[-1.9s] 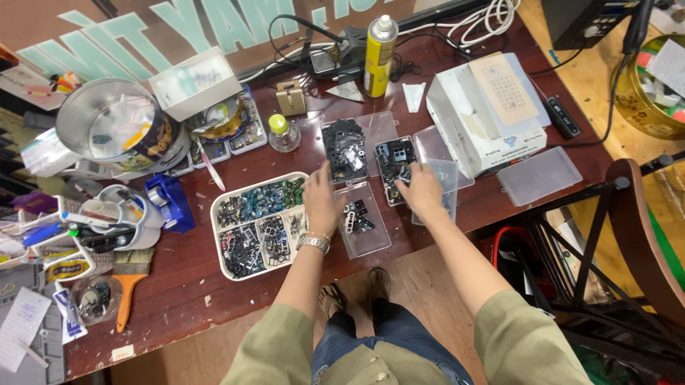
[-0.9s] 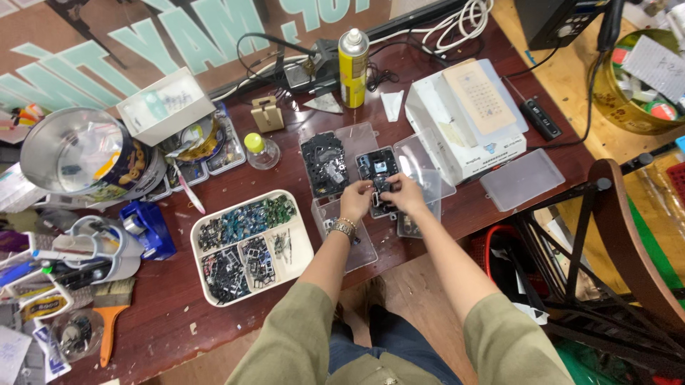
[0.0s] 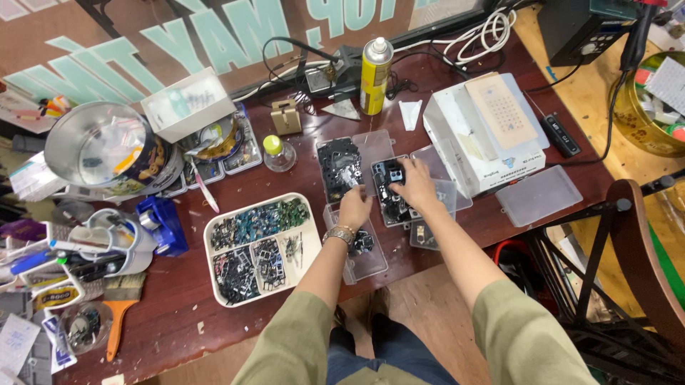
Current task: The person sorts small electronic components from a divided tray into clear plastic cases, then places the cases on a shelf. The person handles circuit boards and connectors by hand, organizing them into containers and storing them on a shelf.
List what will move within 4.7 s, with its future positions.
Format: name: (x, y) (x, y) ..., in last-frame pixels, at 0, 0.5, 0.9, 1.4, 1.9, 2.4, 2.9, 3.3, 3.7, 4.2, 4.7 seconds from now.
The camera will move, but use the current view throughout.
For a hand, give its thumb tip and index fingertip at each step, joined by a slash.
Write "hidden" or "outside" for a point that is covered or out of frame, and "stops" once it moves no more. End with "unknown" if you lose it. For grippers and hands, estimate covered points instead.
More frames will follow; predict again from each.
bunch of small black camera frames: (395, 175) (387, 177) (386, 176) (386, 178) (403, 169) (350, 235) (353, 246) (364, 245) stops
left hand: (369, 197)/(364, 187) (385, 194)/(379, 170) (380, 187)/(376, 169) (381, 187)/(381, 171) (360, 184)/(363, 174) (328, 204)/(323, 202) (327, 206)/(325, 205) (355, 194)/(355, 188) (382, 183)/(377, 172) (383, 181)/(376, 169) (384, 187)/(374, 166)
right hand: (392, 188)/(400, 162) (393, 194)/(390, 162) (393, 193)/(391, 164) (396, 184)/(393, 165) (399, 173)/(402, 163) (351, 241)/(351, 228) (360, 255)/(353, 237) (403, 210)/(409, 194) (406, 198)/(411, 188) (391, 177)/(391, 162) (392, 183)/(390, 160)

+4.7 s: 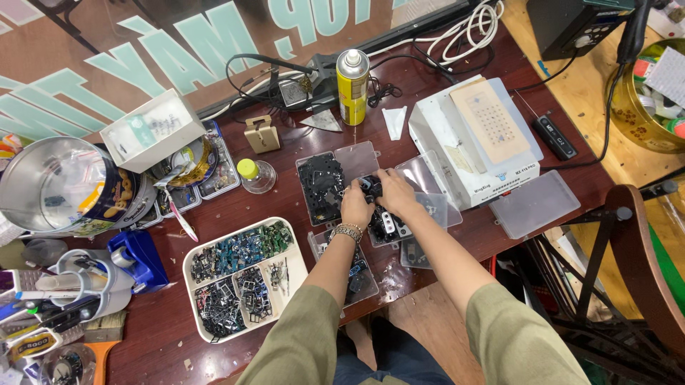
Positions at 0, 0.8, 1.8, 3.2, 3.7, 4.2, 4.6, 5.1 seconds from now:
white three-hole camera frame: (387, 222) (387, 222) (386, 226) (343, 258) hidden hidden hidden hidden
left hand: (371, 206)/(360, 184) (368, 205)/(364, 195) (350, 228)/(353, 226) (345, 220)/(349, 215) (340, 263)/(333, 246) (351, 275)/(353, 242) (352, 273)/(352, 241) (346, 279)/(351, 244)
right hand: (379, 202)/(376, 178) (385, 192)/(396, 182) (381, 235)/(383, 221) (395, 210)/(395, 203) (362, 249)/(362, 252) (372, 279)/(378, 268) (366, 278)/(371, 268) (354, 255)/(360, 238)

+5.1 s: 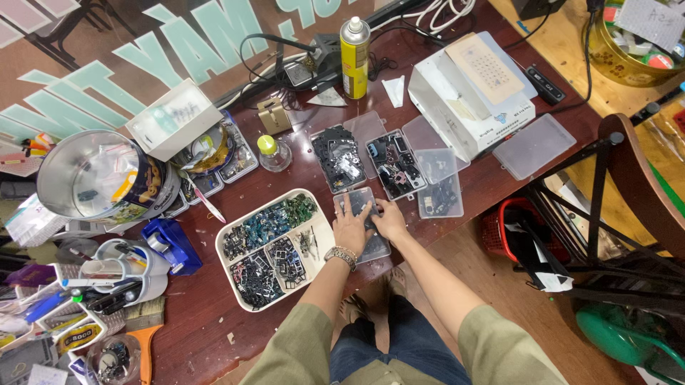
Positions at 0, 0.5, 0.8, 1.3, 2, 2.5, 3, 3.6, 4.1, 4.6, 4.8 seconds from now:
clear hinged case with a few small parts: (361, 226) (361, 226) (361, 227) (366, 224) (466, 222) (441, 188) (458, 183) hidden hidden hidden hidden
clear hinged case of phone camera frames: (396, 166) (396, 166) (396, 166) (396, 166) (392, 165) (383, 173) (429, 175) (435, 170) stops
left hand: (370, 235)/(371, 201) (373, 234)/(370, 201) (372, 235)/(369, 202) (359, 219)/(339, 206) (383, 185)/(377, 182) (370, 201)/(369, 192) (406, 204)/(405, 192) (412, 177)/(410, 177) (415, 188)/(411, 183) (417, 191)/(411, 184) (415, 176)/(401, 161)
right hand: (373, 216)/(376, 199) (385, 231)/(392, 224) (383, 236)/(384, 228) (387, 240)/(386, 229) (487, 223)/(482, 214) (460, 190)/(458, 181) (482, 161)/(470, 157) (422, 205)/(437, 170) (416, 205)/(434, 174) (415, 204)/(434, 175) (416, 201)/(435, 169)

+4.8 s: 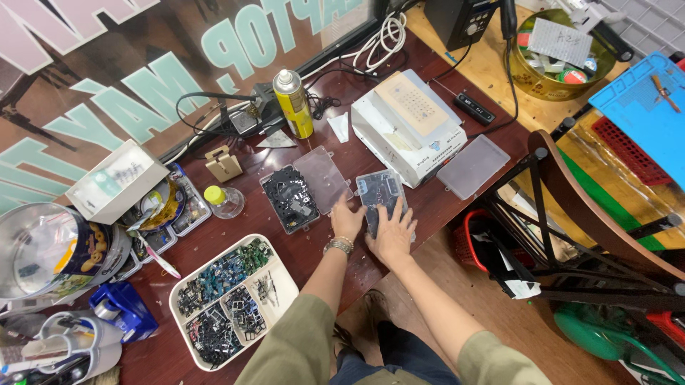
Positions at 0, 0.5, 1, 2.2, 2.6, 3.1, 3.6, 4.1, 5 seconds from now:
frosted clear hinged case: (473, 167) (473, 167) (473, 167) (489, 158) (383, 171) (302, 197) (315, 201) (311, 204) (308, 211)
left hand: (367, 210)/(352, 197) (367, 200)/(358, 192) (319, 198)/(316, 193) (446, 188)/(442, 180) (358, 178)/(359, 172) (281, 209)/(275, 203) (298, 212)/(290, 203) (314, 227)/(305, 205) (307, 213)/(310, 218)
right hand: (366, 236)/(379, 204) (369, 242)/(379, 207) (355, 203)/(366, 177) (495, 174)/(496, 177) (411, 186)/(410, 179) (327, 209)/(329, 206) (322, 216)/(329, 193) (310, 219)/(313, 205) (309, 226)/(317, 223)

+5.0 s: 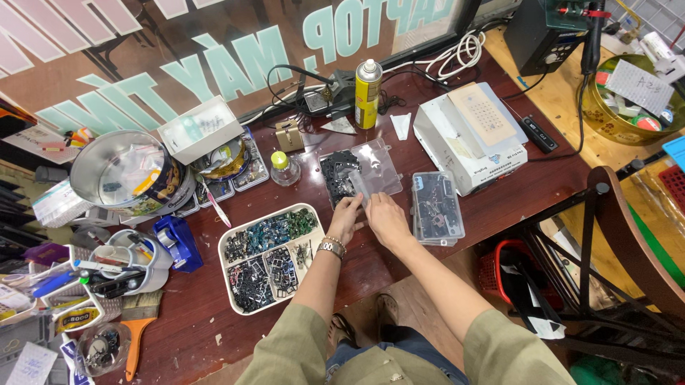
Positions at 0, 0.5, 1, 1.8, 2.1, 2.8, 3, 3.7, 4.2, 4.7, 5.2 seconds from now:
frosted clear hinged case: (362, 195) (368, 210) (362, 215) (374, 243) stops
black phone cover plate with white markings: hidden hidden hidden (346, 182) (346, 182) (347, 174) (356, 176) (365, 214) (358, 231) stops
black phone cover plate with camera cutout: hidden hidden hidden hidden hidden (334, 179) (337, 184) (327, 199) (334, 218) (362, 226) (355, 222)
left hand: (361, 195)/(361, 202) (356, 206)/(342, 194) (335, 215)/(333, 208) (351, 248)/(342, 239) (347, 237)/(335, 226) (338, 191)/(327, 183) (332, 188)/(325, 182) (315, 206)/(315, 202) (321, 219)/(321, 215) (348, 226)/(346, 220) (348, 233)/(350, 223)
right hand: (367, 204)/(373, 204) (385, 194)/(389, 202) (419, 184)/(406, 193) (417, 210)/(421, 214) (406, 218)/(405, 204) (355, 181)/(362, 168) (360, 174)/(364, 168) (374, 212)/(377, 204) (369, 240)/(372, 225) (376, 224)/(377, 214) (365, 219)/(363, 211)

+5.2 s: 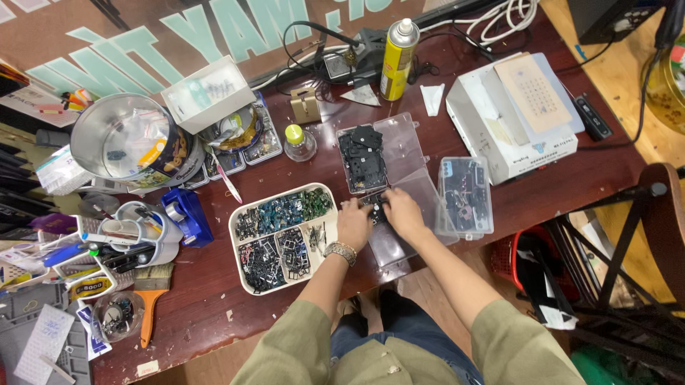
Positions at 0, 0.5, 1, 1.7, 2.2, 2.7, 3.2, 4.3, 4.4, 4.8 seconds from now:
bunch of dark gray phone cover plates: (364, 143) (363, 142) (368, 142) (378, 136) (391, 139) (399, 185) (377, 214) (384, 239) (385, 245) (385, 245)
bunch of black phone cover plates: (365, 169) (365, 169) (355, 156) (358, 159) (367, 160) (341, 166) (339, 189) (345, 191) (351, 192) (376, 206)
left hand: (368, 220)/(370, 209) (355, 168)/(347, 160) (353, 154)/(342, 145) (354, 155)/(344, 146) (364, 162)/(357, 154) (338, 172)/(333, 169) (334, 194)/(331, 191) (340, 197)/(338, 192) (347, 198)/(344, 193) (360, 205)/(363, 207)
right hand: (386, 207)/(385, 198) (370, 151)/(374, 125) (374, 154)/(380, 132) (381, 142)/(384, 134) (394, 142)/(399, 135) (398, 190)/(407, 180) (387, 219)/(395, 204) (395, 252)/(393, 240) (396, 231)/(398, 224) (397, 215)/(400, 205)

